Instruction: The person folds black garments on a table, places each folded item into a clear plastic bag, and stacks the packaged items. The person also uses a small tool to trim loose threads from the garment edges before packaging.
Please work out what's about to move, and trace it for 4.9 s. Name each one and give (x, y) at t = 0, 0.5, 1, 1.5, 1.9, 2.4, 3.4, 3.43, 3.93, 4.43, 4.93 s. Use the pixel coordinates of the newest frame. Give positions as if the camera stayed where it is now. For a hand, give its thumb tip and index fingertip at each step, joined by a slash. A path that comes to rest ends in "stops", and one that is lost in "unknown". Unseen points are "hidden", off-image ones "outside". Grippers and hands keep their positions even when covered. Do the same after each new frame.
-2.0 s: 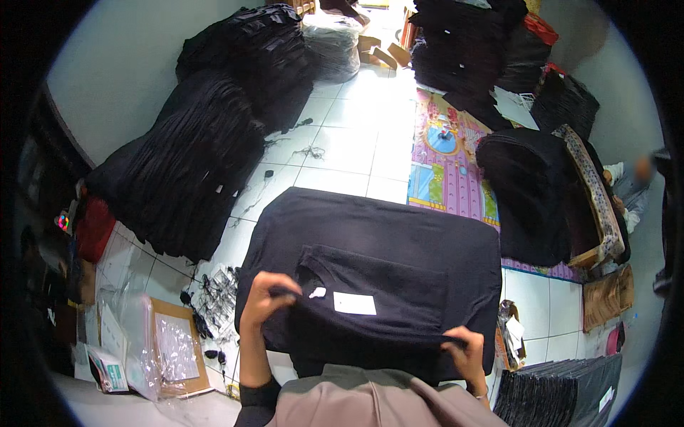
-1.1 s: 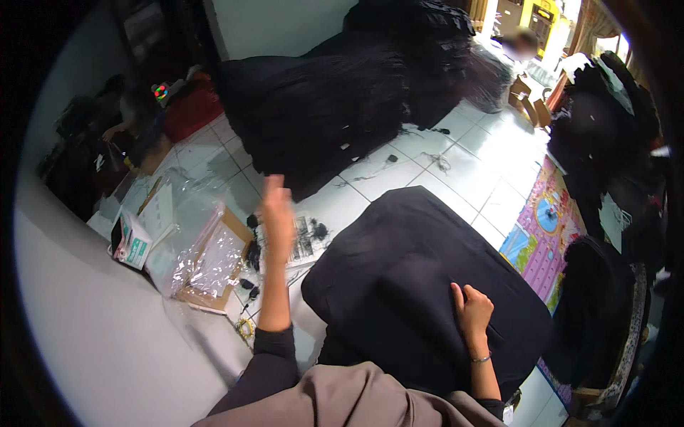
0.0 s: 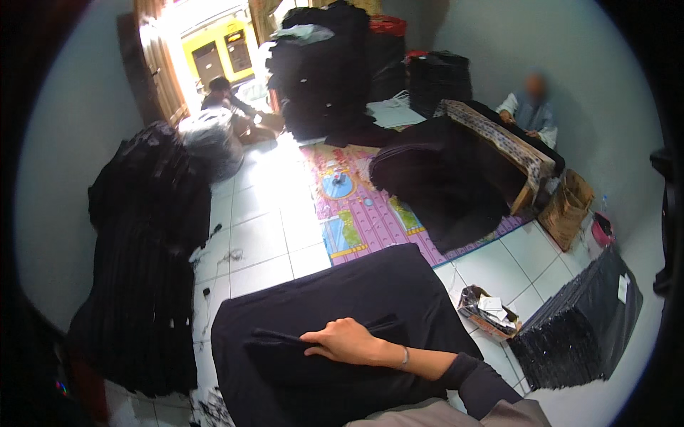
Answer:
folded black shirt with white tag: (321, 361) (350, 320) (347, 320) (354, 326) (361, 323) (350, 316) (333, 378) (338, 364) (380, 338) (369, 360) (379, 367)
clear plastic bag: hidden hidden hidden outside outside outside (236, 337) (236, 336) (264, 340) (288, 349) (303, 344)
left hand: outside outside outside outside outside outside (321, 359)/(312, 342) (321, 357)/(312, 341) (297, 328)/(305, 325) (351, 348)/(336, 323) (327, 391)/(298, 385)
right hand: (308, 353)/(306, 338) (362, 308)/(369, 300) (362, 308)/(370, 300) (364, 308)/(372, 299) (372, 301)/(380, 291) (376, 314)/(375, 296) (453, 378)/(447, 362) (446, 373)/(441, 350) (398, 320)/(401, 307) (367, 347)/(368, 339) (426, 373)/(432, 375)

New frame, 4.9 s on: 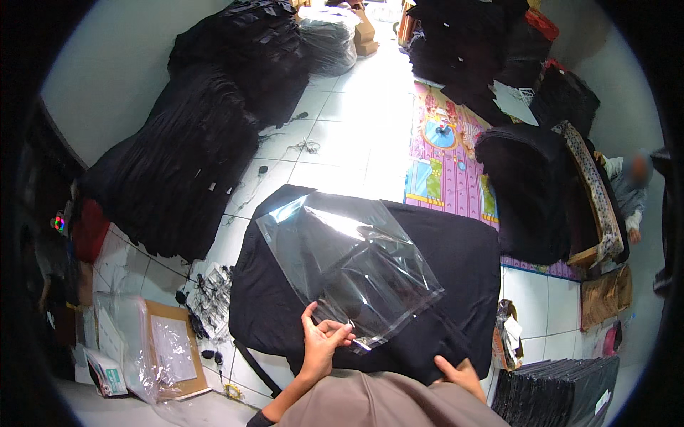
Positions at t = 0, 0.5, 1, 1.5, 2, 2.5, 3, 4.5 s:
folded black shirt with white tag: (401, 326) (385, 305) (379, 306) (381, 295) (357, 260) (348, 256) (352, 259) (379, 274)
clear plastic bag: (351, 267) (358, 263) (355, 258) (354, 256) (355, 258) (345, 259) (353, 263) (379, 277)
left hand: (346, 326)/(316, 305) (371, 344)/(334, 320) (373, 334)/(381, 332) (383, 327)/(383, 323) (377, 341)/(382, 334) (313, 305)/(320, 318) (287, 247)/(279, 224) (335, 325)/(338, 317)
right hand: (438, 356)/(439, 360) (414, 311)/(430, 304) (405, 312)/(427, 298) (401, 295)/(413, 281) (346, 261)/(346, 236) (297, 239)/(290, 224) (284, 252)/(276, 229) (376, 304)/(385, 290)

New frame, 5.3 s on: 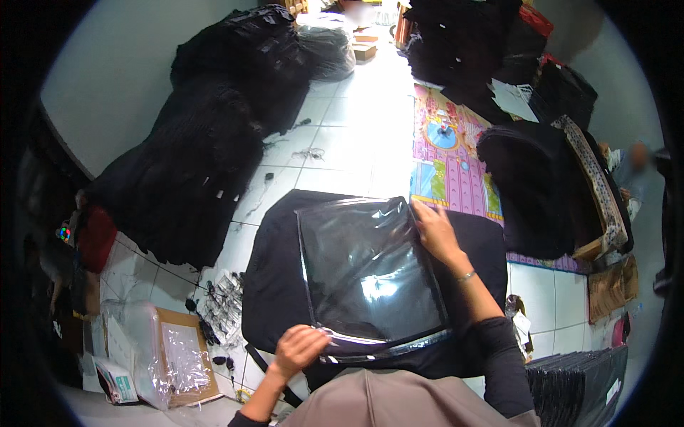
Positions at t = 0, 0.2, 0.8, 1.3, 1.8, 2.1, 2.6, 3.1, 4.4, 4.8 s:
folded black shirt with white tag: (369, 273) (366, 278) (365, 258) (381, 226) (377, 272) (377, 272) (376, 275) (382, 272) stops
clear plastic bag: (369, 278) (366, 281) (368, 260) (384, 209) (377, 275) (377, 275) (377, 278) (382, 274) (383, 268) (384, 267)
left hand: (325, 344)/(329, 339) (299, 331)/(298, 325) (250, 247)/(249, 240) (250, 173)/(256, 166) (308, 318)/(297, 308) (325, 343)/(307, 320) (319, 345)/(320, 323) (328, 340)/(323, 332) (319, 332)/(321, 324) (301, 315)/(279, 294)
right hand: (412, 228)/(409, 204) (430, 289)/(427, 260) (475, 230)/(475, 221) (509, 178)/(508, 174) (409, 306)/(406, 282) (339, 352)/(335, 316) (325, 347)/(331, 341) (556, 302)/(557, 302) (450, 329)/(448, 323) (432, 254)/(432, 234)

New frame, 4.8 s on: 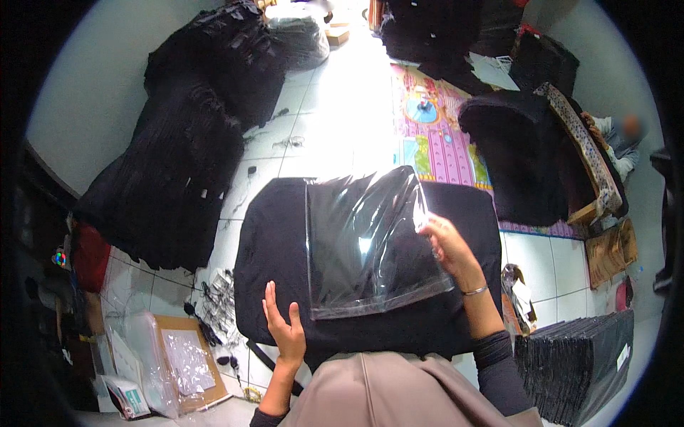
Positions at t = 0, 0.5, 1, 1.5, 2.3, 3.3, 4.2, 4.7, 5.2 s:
folded black shirt with white tag: (371, 246) (385, 240) (391, 242) (416, 244) hidden (610, 351) stops
clear plastic bag: (371, 246) (385, 240) (391, 242) (415, 238) hidden (610, 351) stops
black t-shirt: (278, 256) (278, 256) (278, 256) (278, 256) (278, 256) (278, 256) (368, 259) (354, 136) (355, 266)
left hand: (294, 304)/(271, 286) (356, 306)/(341, 270) (365, 322)/(362, 285) (323, 289)/(314, 271) (307, 269)/(297, 252) (238, 298)/(228, 300) (227, 307)/(239, 302) (95, 208)/(117, 186) (235, 324)/(242, 309)
right hand: (420, 228)/(418, 208) (345, 273)/(342, 241) (446, 265)/(448, 243) (417, 265)/(413, 255) unknown

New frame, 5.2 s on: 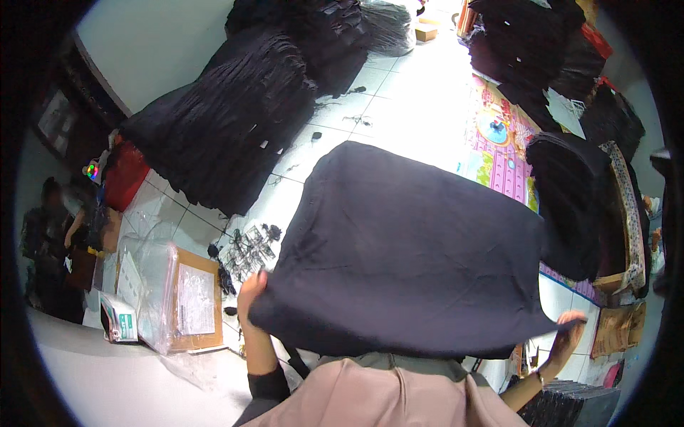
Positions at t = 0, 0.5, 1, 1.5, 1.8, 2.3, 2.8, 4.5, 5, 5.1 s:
black t-shirt: (406, 256) (426, 238) (409, 245) (402, 242) (411, 234) (425, 253) (429, 257) (422, 248) (411, 262) (407, 266)
left hand: (263, 279)/(274, 266) (291, 248)/(279, 251) (286, 277)/(281, 273) (291, 256)/(289, 258) (314, 260)/(304, 247) (280, 258)/(272, 255) (276, 252)/(269, 260) (327, 143)/(329, 147) (327, 222)/(315, 227) (331, 217)/(316, 225)
right hand: (574, 321)/(570, 318) (544, 281)/(544, 290) (483, 251)/(486, 240) (393, 200)/(403, 193) (357, 267)/(366, 253) (519, 287)/(531, 277) (532, 299)/(524, 308) (567, 218)/(568, 210) (464, 252)/(468, 235) (408, 232)/(412, 212)

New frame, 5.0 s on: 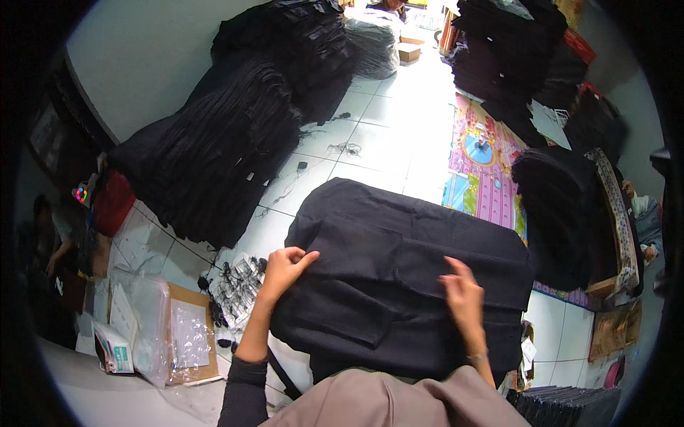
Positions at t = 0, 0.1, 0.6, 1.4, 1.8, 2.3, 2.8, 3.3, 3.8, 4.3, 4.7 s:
left hand: (315, 258)/(304, 262) (319, 253)/(304, 260) (288, 220)/(282, 228) (310, 273)/(332, 251) (313, 284)/(326, 260) (345, 268)/(340, 253) (424, 276)/(447, 261) (333, 298)/(352, 264) (311, 284)/(319, 261) (256, 297)/(248, 299) (256, 260)/(248, 259)
right hand: (453, 281)/(456, 264) (397, 266)/(400, 246) (475, 271)/(481, 263) (510, 295)/(503, 271) (474, 321)/(488, 283) (427, 356)/(379, 312) (428, 359)/(368, 318) (503, 305)/(499, 286) (490, 291)/(497, 268) (509, 290)/(522, 287) (550, 283)/(545, 273)

